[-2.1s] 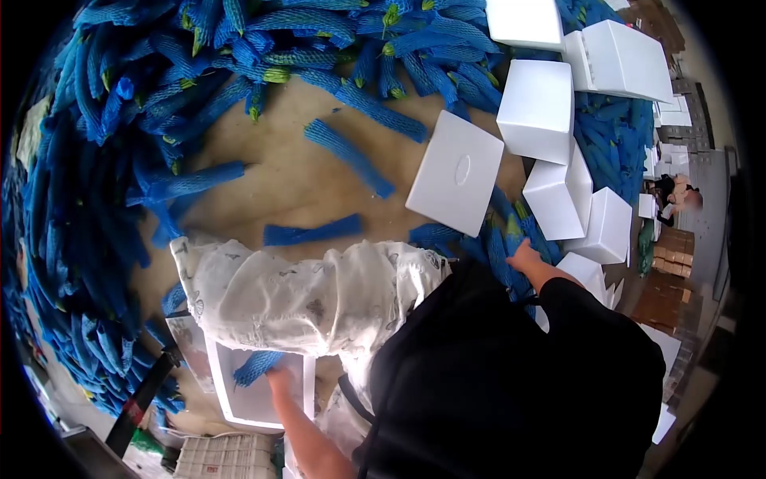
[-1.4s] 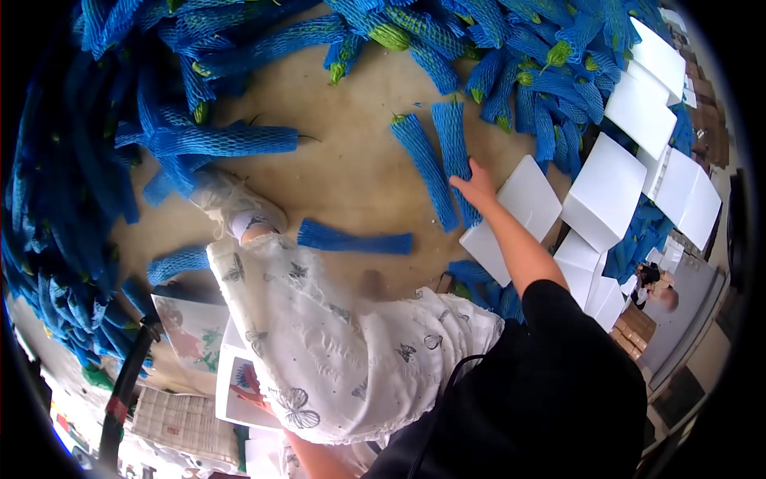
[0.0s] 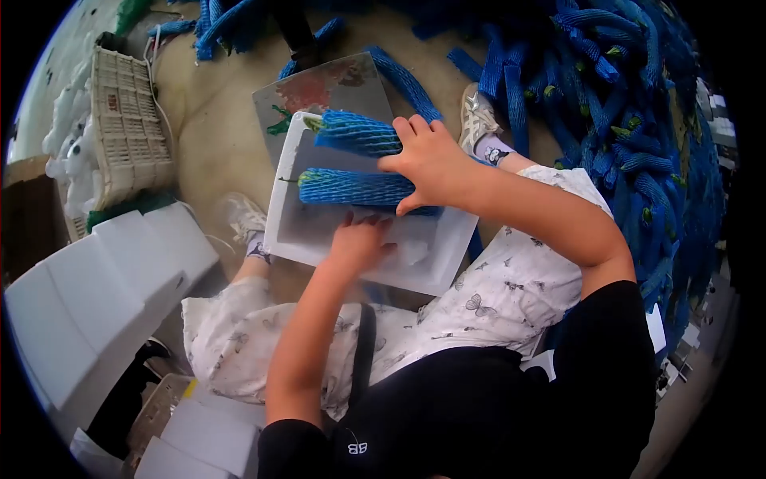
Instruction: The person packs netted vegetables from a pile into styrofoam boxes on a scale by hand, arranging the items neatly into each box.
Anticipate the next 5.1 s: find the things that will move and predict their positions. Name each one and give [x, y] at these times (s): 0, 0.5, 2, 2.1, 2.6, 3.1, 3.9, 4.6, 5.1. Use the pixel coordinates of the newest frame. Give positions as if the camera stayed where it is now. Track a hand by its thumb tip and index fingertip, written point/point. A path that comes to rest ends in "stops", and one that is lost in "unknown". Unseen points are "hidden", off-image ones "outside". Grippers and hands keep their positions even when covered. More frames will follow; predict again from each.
gourd in blue netting: [365, 208] [378, 175] hidden hidden hidden hidden hidden hidden hidden
gourd in blue netting: [361, 189] [383, 195] [390, 217] stops
gourd in blue netting: [369, 135] [435, 136] [369, 188] [369, 188] [374, 191] [377, 188] [375, 184] [381, 186] [385, 187]
left hand: [385, 250]/[384, 223] [373, 179]/[377, 166] [391, 204]/[376, 175] [391, 199]/[375, 175] [391, 197]/[378, 176] [389, 195]/[379, 175] [388, 196]/[378, 198] [385, 200]/[377, 202] [395, 192]/[372, 200]
right hand: [405, 200]/[392, 166] [463, 184]/[434, 179] [401, 208]/[412, 175] [403, 208]/[414, 177] [423, 215]/[432, 182] [412, 222]/[413, 220] [406, 199]/[410, 193] [413, 198]/[410, 191] [420, 206]/[440, 179]

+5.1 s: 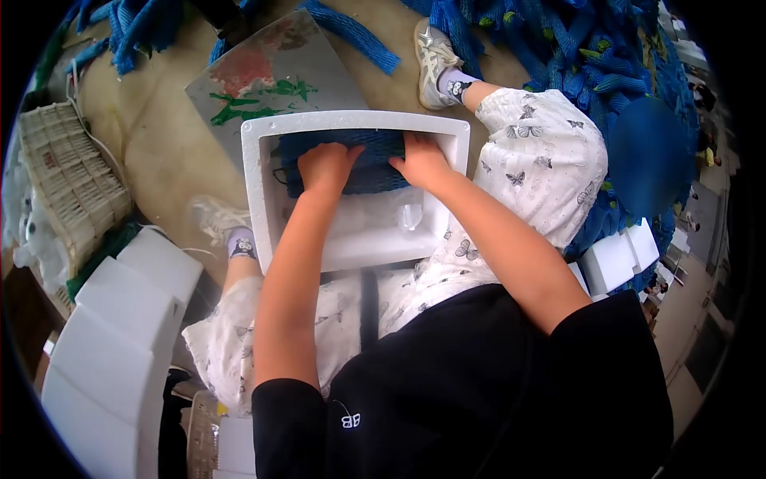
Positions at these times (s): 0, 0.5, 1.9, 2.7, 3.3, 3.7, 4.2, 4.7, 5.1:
white styrofoam box: [356, 192] [356, 192] [341, 206] [344, 205] [316, 157] [314, 165] [313, 163] [310, 157] [308, 155]
gourd in blue netting: [361, 180] [358, 182] [351, 193] [346, 196] [308, 138] hidden hidden hidden hidden
gourd in blue netting: [349, 146] [346, 148] [342, 170] [340, 173] [285, 120] hidden hidden hidden hidden
pair of gourds in blue netting: hidden hidden hidden hidden hidden [446, 43] [442, 46] [560, 77] [279, 156]
left hand: [361, 149]/[338, 164] [359, 151]/[339, 163] [337, 167]/[329, 164] [295, 171]/[287, 160] [325, 156]/[327, 123] [314, 172]/[307, 152] [318, 167]/[308, 149] [323, 155]/[322, 117] [292, 205]/[238, 158]
right hand: [391, 157]/[405, 125] [384, 169]/[390, 129] [383, 190]/[381, 165] [378, 151]/[372, 144] outside [455, 83]/[471, 56] [458, 81]/[462, 60] [583, 126]/[585, 95] [351, 149]/[310, 134]

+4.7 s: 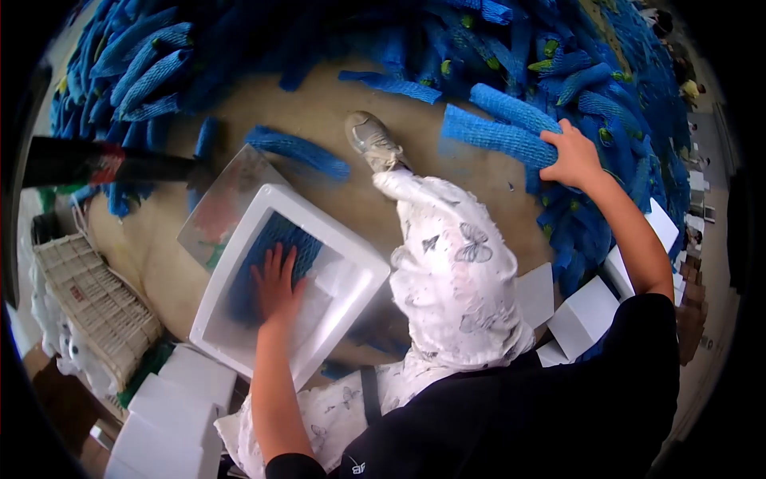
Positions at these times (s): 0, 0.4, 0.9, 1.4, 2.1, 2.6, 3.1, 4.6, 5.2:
white styrofoam box: [291, 287] [277, 308] [297, 281] [297, 284] [294, 283] [287, 286] [287, 286] [287, 286] [297, 279]
pair of gourds in blue netting: [505, 127] [260, 300] [268, 288] [257, 306] [268, 293] [275, 261] [275, 261] [275, 261] hidden
curved gourd in blue netting: hidden hidden [487, 91] [470, 80] [466, 166] [377, 379] [263, 263] [319, 310] [293, 314]
gourd in blue netting: hidden hidden hidden hidden [476, 137] [271, 327] [287, 294] [304, 286] [287, 298]
gourd in blue netting: hidden hidden hidden hidden hidden hidden hidden [449, 154] [445, 139]
left hand: [303, 281]/[291, 250] [271, 353]/[220, 336] [288, 294]/[255, 267] [287, 297]/[250, 270] [288, 292]/[255, 266] [271, 377]/[211, 343] [287, 318]/[264, 302] [312, 334]/[276, 297] [336, 311]/[315, 284]
right hand: [542, 175]/[536, 136] [307, 296]/[273, 290] [474, 116]/[473, 99] [464, 109]/[473, 97] [465, 191]/[469, 187] [426, 297]/[386, 307] [360, 277]/[311, 246] [366, 330]/[363, 322] [446, 156]/[454, 140]

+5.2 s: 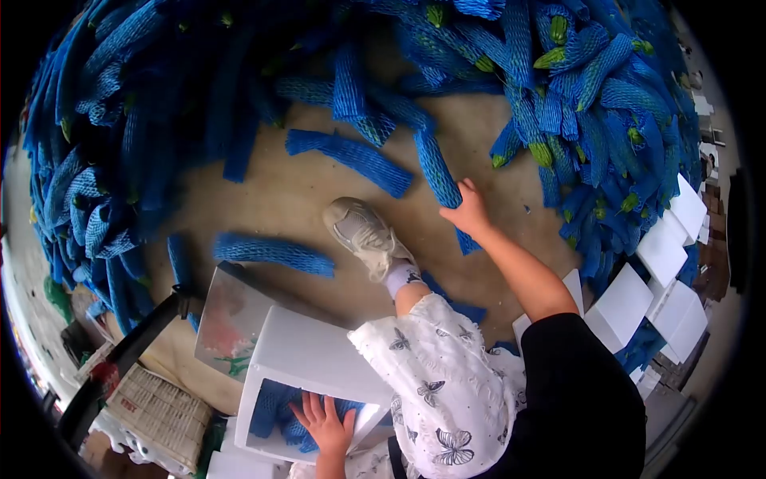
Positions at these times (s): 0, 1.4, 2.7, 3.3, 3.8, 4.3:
white styrofoam box: [311, 383] [310, 384] [293, 425] [306, 392] [295, 408] [293, 426]
curved gourd in blue netting: [314, 429] [312, 427] [339, 413] [339, 413] [339, 413] hidden
gourd in blue netting: [305, 413] [299, 412] [323, 405] [323, 405] [323, 405] hidden
gourd in blue netting: [439, 177] [395, 131] [299, 427] [299, 401] [295, 398] [290, 411]
gourd in blue netting: [348, 81] [361, 114] [282, 417] [279, 389] [278, 383] [262, 427]
gourd in blue netting: [369, 165] [369, 165] [369, 165] [388, 200] [382, 180] [318, 475]
gourd in blue netting: hidden hidden [366, 159] [366, 159] [383, 158] [290, 464]
left hand: [353, 411]/[327, 394] [358, 409]/[328, 392] [311, 437]/[272, 441] [298, 414]/[262, 406] [303, 408]/[263, 401] outside
right hand: [444, 205]/[451, 180] [359, 142]/[376, 116] [285, 436]/[273, 437] [416, 226]/[414, 196] [386, 204]/[395, 165] [344, 453]/[309, 461]

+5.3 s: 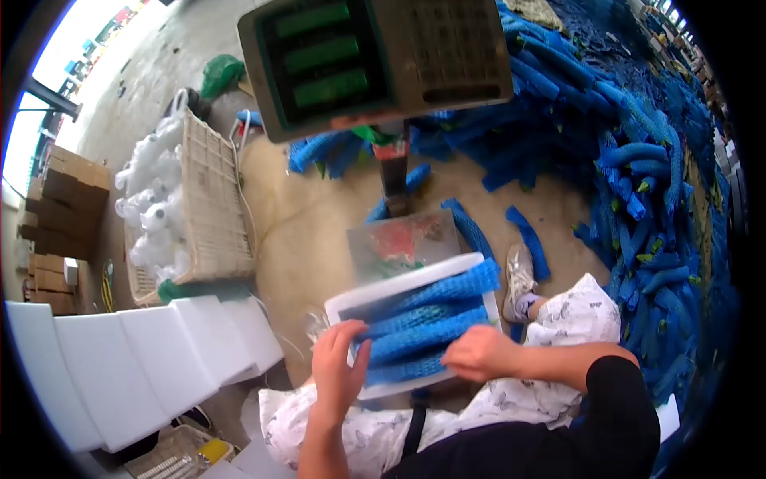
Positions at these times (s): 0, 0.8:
gourd in blue netting: [419, 338] [211, 360]
left hand: [370, 348]/[365, 332] [262, 385]/[226, 391]
right hand: [456, 363]/[452, 357] [504, 341]/[507, 331]

